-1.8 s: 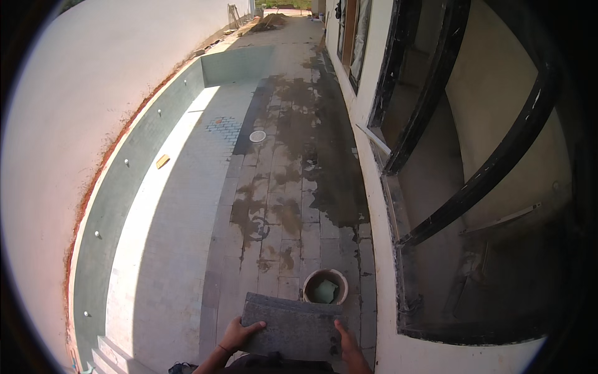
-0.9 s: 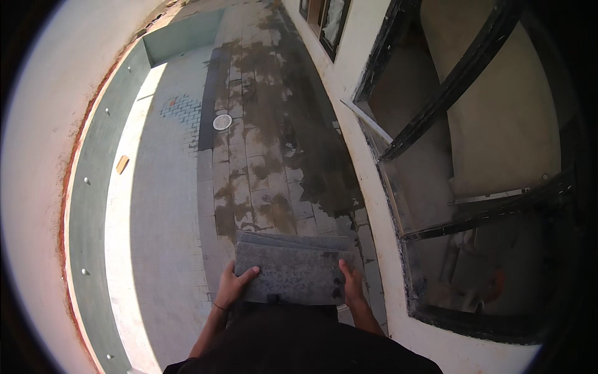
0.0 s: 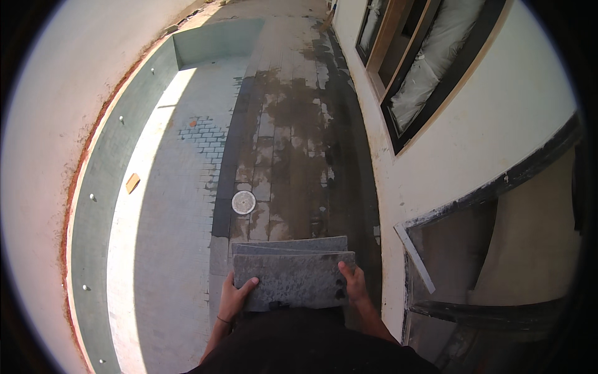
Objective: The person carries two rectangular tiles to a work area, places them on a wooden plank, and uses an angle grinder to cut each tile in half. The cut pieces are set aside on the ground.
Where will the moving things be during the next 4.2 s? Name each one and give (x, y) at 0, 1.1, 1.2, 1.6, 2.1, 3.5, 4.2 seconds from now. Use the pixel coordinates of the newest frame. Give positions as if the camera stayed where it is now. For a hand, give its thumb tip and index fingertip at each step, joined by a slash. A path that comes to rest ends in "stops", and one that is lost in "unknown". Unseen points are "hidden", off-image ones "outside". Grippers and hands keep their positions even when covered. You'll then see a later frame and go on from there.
gray tile with dark spots: (293, 281) (298, 51) (296, 45) (292, 23) (294, 8) outside outside
plain gray tile: (293, 245) (297, 43) (295, 38) (293, 19) (294, 6) outside outside
left hand: (257, 280)/(249, 272) (280, 43)/(274, 50) (280, 38)/(275, 45) (279, 17)/(275, 22) (284, 4)/(280, 8) outside outside
right hand: (341, 264)/(337, 261) (321, 48)/(320, 55) (318, 42)/(317, 48) (311, 22)/(310, 27) (308, 8)/(307, 12) outside outside

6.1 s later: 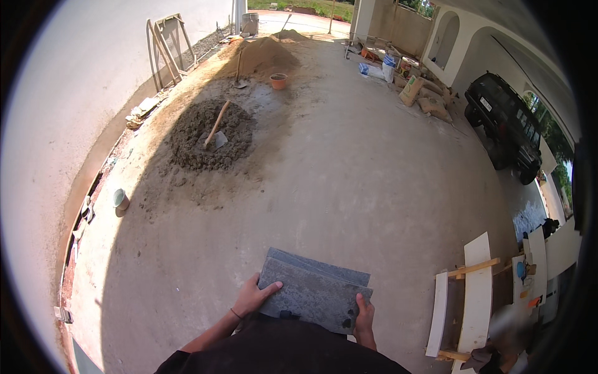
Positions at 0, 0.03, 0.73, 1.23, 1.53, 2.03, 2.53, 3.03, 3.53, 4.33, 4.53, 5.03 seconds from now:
gray tile with dark spots: (312, 296) (313, 289) (325, 135) (324, 89) (327, 71) (326, 55) (329, 46) (330, 39) (331, 33) (328, 27) (327, 24) (324, 22)
plain gray tile: (319, 266) (320, 260) (325, 122) (327, 83) (328, 67) (326, 52) (332, 44) (329, 37) (332, 32) (327, 26) (326, 24) (324, 22)
left hand: (279, 284)/(268, 281) (280, 274)/(271, 272) (302, 123)/(298, 132) (309, 78)/(304, 86) (313, 63)/(310, 70) (314, 49)/(312, 54) (321, 40)/(320, 45) (322, 35)/(320, 40) (325, 30)/(323, 33) (323, 25)/(322, 27) (321, 23)/(320, 25) (320, 21)/(319, 23)
right hand: (359, 295)/(352, 292) (358, 288)/(352, 286) (352, 131)/(349, 137) (345, 90)/(343, 95) (343, 74)/(342, 77) (339, 55)/(338, 59) (341, 47)/(341, 51) (339, 38)/(338, 40) (340, 34)/(339, 36) (334, 26)/(334, 28) (332, 24)/(332, 26) (329, 23)/(329, 24)

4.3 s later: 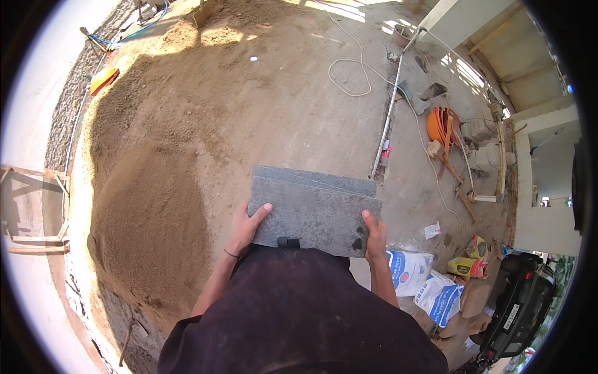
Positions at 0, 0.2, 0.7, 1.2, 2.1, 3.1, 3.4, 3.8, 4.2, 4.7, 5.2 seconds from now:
gray tile with dark spots: (313, 217) (318, 139) (331, 17) outside outside outside outside outside outside outside outside
plain gray tile: (316, 180) (323, 108) (331, 8) outside outside outside outside outside outside outside outside
left hand: (269, 209)/(264, 202) (275, 120)/(270, 122) (302, 6)/(297, 14) outside outside outside outside outside outside outside outside
right hand: (365, 214)/(361, 208) (369, 141)/(365, 140) (362, 22)/(360, 25) outside outside outside outside outside outside outside outside

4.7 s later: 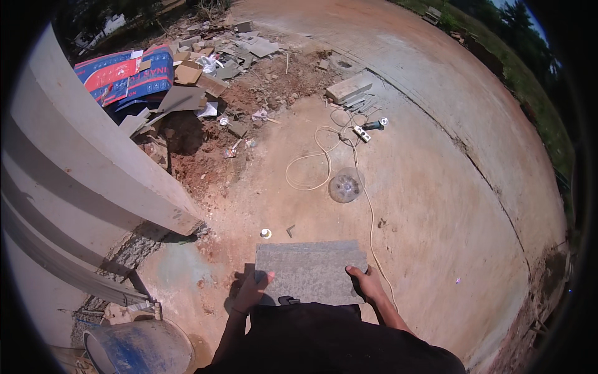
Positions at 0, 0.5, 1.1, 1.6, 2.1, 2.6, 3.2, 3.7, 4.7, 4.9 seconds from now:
gray tile with dark spots: (310, 277) (312, 148) (305, 80) (304, 56) (315, 76) (321, 92) (321, 89) (321, 72) (352, 94) (351, 93)
plain gray tile: (309, 246) (317, 125) (310, 68) (311, 49) (315, 70) (316, 87) (318, 83) (336, 74) stops
left hand: (271, 277)/(267, 279) (284, 139)/(277, 149) (284, 76)/(275, 85) (289, 49)/(285, 57) (304, 76)/(302, 82) (311, 92)/(305, 101) (312, 93)/(309, 100) (315, 70)/(314, 71) (359, 88)/(361, 87) (359, 87)/(361, 84)
right hand: (349, 268)/(351, 267) (342, 149)/(343, 158) (325, 73)/(329, 85) (321, 54)/(323, 64) (325, 69)/(329, 77) (328, 84)/(333, 89) (326, 82)/(332, 84) (329, 77)/(332, 80) (344, 99)/(342, 101) (342, 98)/(340, 102)

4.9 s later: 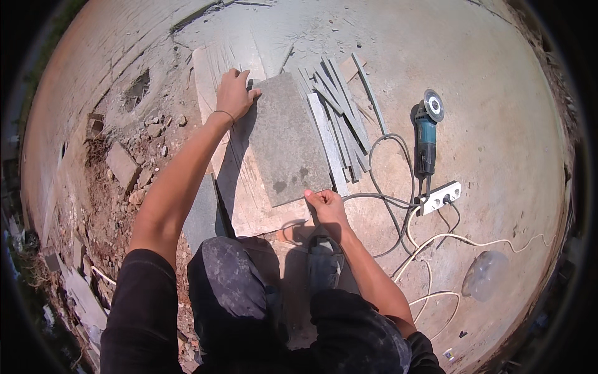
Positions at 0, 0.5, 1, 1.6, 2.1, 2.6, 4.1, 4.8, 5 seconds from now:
gray tile with dark spots: (288, 138) (290, 138) (291, 170) (285, 142) (281, 144) (278, 136) stops
teal angle grinder: (427, 137) (427, 137) (427, 137) (427, 137) (427, 137) (427, 137) (426, 134) (475, 208) (501, 230)
gray power cord: (388, 194) (388, 194) (388, 194) (388, 194) (388, 194) (388, 194) (388, 194) (388, 194) (399, 228)
left hand: (263, 90)/(253, 73) (258, 95)/(243, 91) (261, 128)/(246, 121) (256, 98)/(239, 94) (250, 102)/(234, 97) (248, 94)/(235, 90) (258, 159)/(246, 132) (374, 207)/(379, 194) (395, 231)/(397, 225)
right hand: (307, 192)/(313, 203) (318, 182)/(322, 186) (322, 217)/(323, 218) (313, 187)/(315, 193) (311, 188)/(315, 193) (307, 180)/(311, 186) (410, 152)/(435, 150) (465, 224)/(456, 215) (487, 248)/(481, 233)

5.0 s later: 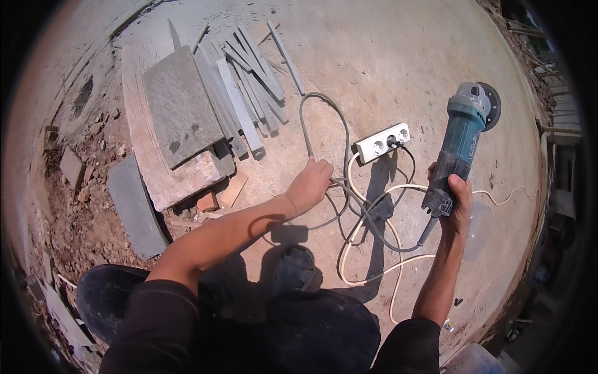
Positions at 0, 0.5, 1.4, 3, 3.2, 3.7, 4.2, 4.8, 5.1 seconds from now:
teal angle grinder: (462, 142) (465, 168) (159, 89) (158, 59) stops
gray power cord: (333, 180) (338, 250) (350, 221) stops
left hand: (330, 186)/(331, 178) (302, 269)/(317, 243) (214, 166)/(213, 156) (171, 119)/(151, 98) (170, 121)/(147, 92) stops
right hand: (452, 175)/(439, 163) (453, 199)/(441, 171) (179, 117)/(193, 106) (151, 91)/(181, 69) stops

